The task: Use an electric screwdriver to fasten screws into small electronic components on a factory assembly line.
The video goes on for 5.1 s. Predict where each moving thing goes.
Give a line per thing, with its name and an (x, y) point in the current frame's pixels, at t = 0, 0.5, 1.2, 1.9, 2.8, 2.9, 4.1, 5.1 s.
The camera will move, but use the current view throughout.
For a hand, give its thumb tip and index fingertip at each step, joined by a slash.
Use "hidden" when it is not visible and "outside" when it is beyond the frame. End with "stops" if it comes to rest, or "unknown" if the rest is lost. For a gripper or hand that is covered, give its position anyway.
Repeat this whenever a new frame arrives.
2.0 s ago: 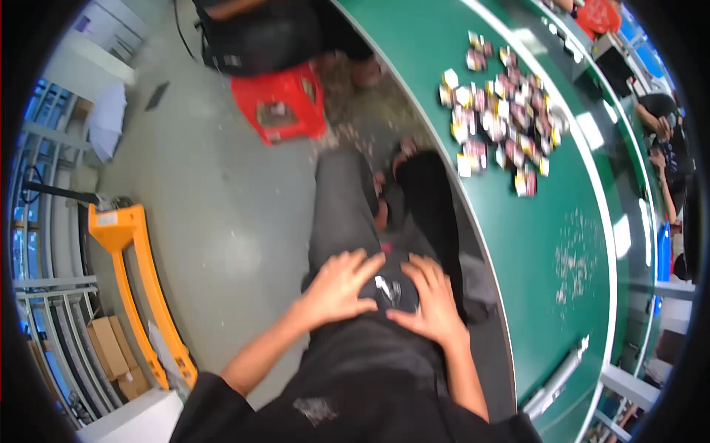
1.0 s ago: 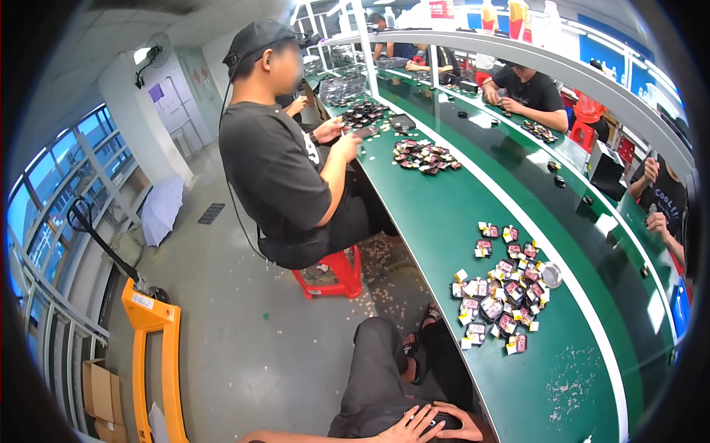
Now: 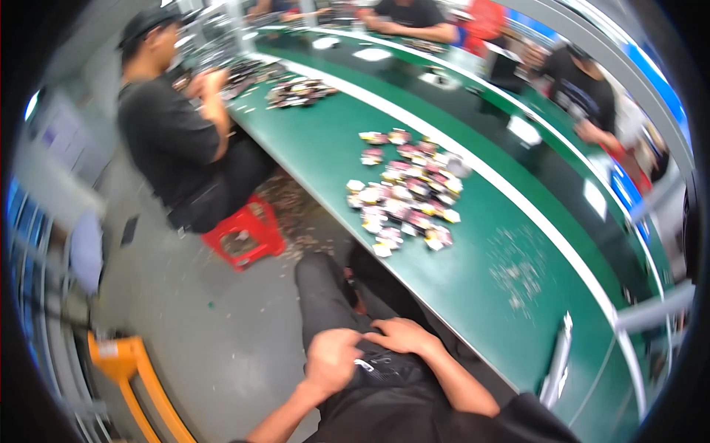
grey electric screwdriver: (558, 363) (558, 363) (558, 363) (564, 370) (562, 381) (561, 382) (558, 393) (559, 390)
left hand: (358, 350)/(358, 339) (353, 379)/(354, 376) (380, 327)/(371, 340) (491, 323)/(481, 323) (522, 372)/(538, 354) (522, 372)/(538, 353) (347, 117)/(344, 96) (427, 155)/(423, 128)
right hand: (367, 334)/(374, 326) (390, 386)/(401, 358) (417, 368)/(418, 353) (555, 389)/(578, 375) (567, 377)/(569, 343) (569, 377)/(567, 348) (576, 391)/(573, 378) (576, 390)/(573, 382)

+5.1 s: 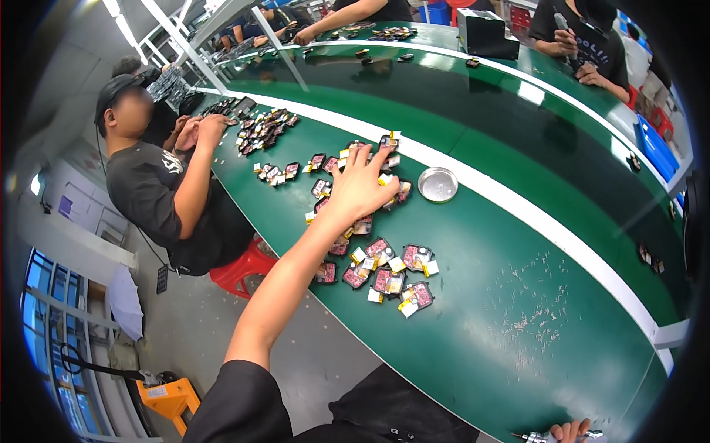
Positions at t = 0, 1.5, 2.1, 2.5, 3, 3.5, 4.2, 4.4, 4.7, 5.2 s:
pile of small black and pink components: (364, 221) (351, 232) (353, 238) (334, 222) (309, 176) (291, 159) (297, 159) (297, 159) (307, 162) (280, 149)
left hand: (393, 182)/(383, 148) (342, 138)/(329, 119) (432, 296)/(444, 259) (356, 295)/(381, 258) (308, 202)/(315, 174) (275, 156)/(267, 131) (259, 167)/(240, 155) (378, 237)/(382, 193) (394, 221)/(414, 196) (312, 172)/(316, 156)

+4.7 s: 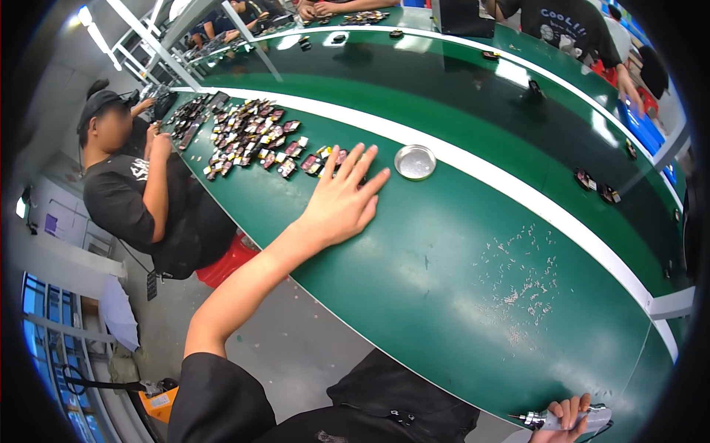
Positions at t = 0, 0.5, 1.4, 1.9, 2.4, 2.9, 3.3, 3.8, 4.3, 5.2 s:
pile of small black and pink components: (283, 150) (256, 139) (252, 135) stops
left hand: (373, 200)/(391, 174) (289, 159)/(291, 142) (233, 154)/(212, 144) (258, 149)/(241, 130) (289, 134)/(292, 118) (485, 241)/(495, 229) (486, 241)/(495, 235) (481, 245)/(500, 238) (490, 238)/(503, 234) (495, 372)/(491, 379)
right hand: (584, 420)/(586, 408) (588, 415)/(587, 405) (592, 416)/(592, 401) (593, 412)/(593, 398) (583, 417)/(582, 408) (590, 405)/(592, 395) (581, 414)/(585, 408) (579, 415)/(583, 409) (582, 414)/(588, 407) (600, 413)/(604, 403)

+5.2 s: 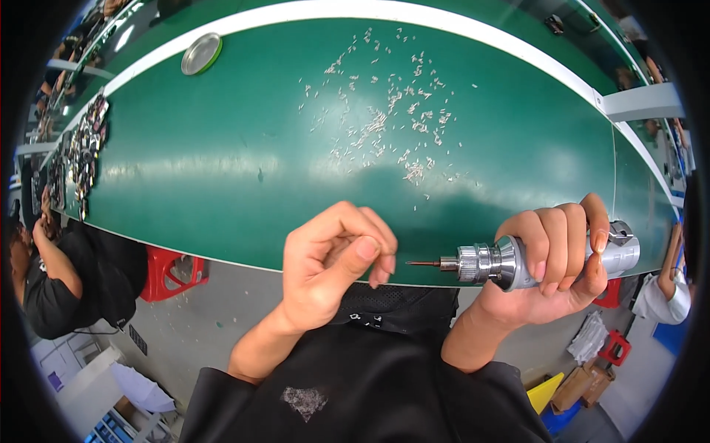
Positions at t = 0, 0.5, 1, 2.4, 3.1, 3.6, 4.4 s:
grey electric screwdriver: (551, 258) (536, 263) (543, 275) (507, 278) (421, 304) (461, 267) (438, 252)
small black component with pink label: hidden hidden hidden (331, 205) (363, 253) (378, 259) (379, 255)
tiny silver screw: hidden (397, 263) (418, 267) hidden hidden (354, 247) hidden
left hand: (374, 239)/(380, 250) (385, 252)/(398, 266) (409, 259)/(405, 268) (304, 229)/(323, 185) (332, 264)/(340, 240) (333, 275)/(341, 248) (346, 280)/(351, 247)
right hand: (599, 261)/(598, 240) (587, 269)/(589, 250) (589, 282)/(594, 264) (510, 279)/(509, 268) (401, 309)/(398, 292) (507, 294)/(514, 269) (399, 279)/(414, 265)

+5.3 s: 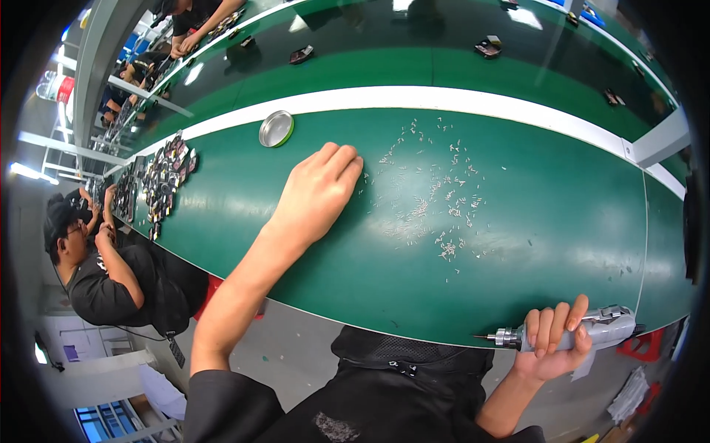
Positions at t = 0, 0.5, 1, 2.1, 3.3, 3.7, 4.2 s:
grey electric screwdriver: (566, 332) (568, 333) (568, 333) (570, 335) (526, 342) (536, 324) (554, 317)
tiny silver screw: hidden hidden hidden hidden (426, 336) (441, 325) hidden
left hand: (346, 176)/(356, 163) (348, 178)/(360, 161) (355, 170)/(366, 156) (359, 170)/(359, 165) (420, 329)/(421, 333) (431, 327)/(435, 320) (251, 92)/(230, 79)
right hand: (583, 326)/(572, 326) (582, 325)/(573, 326) (583, 324)/(574, 325) (586, 327)/(577, 327) (572, 345)/(569, 336) (582, 322)/(575, 316) (570, 301)/(563, 305)

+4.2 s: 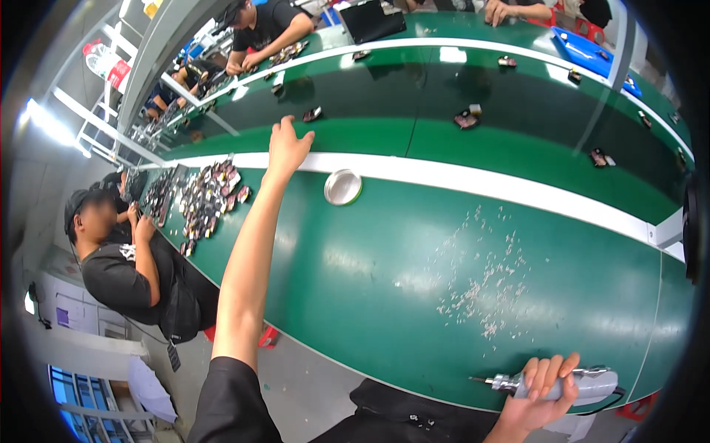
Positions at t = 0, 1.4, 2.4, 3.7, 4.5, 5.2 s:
grey electric screwdriver: (558, 385) (479, 420) (519, 386) (570, 394) (563, 393) (545, 400)
small black component with pink label: (312, 114) (455, 375) (455, 375) hidden hidden hidden
left hand: (310, 134)/(291, 117) (432, 375)/(449, 363) (427, 382)/(440, 368) (405, 261)/(415, 246) (437, 366)/(440, 366) (453, 386)/(455, 393)
right hand: (574, 372)/(567, 375) (458, 417)/(455, 409) (548, 393)/(544, 382) (587, 386)/(578, 387) (591, 385)/(581, 385) (584, 397)/(580, 392)

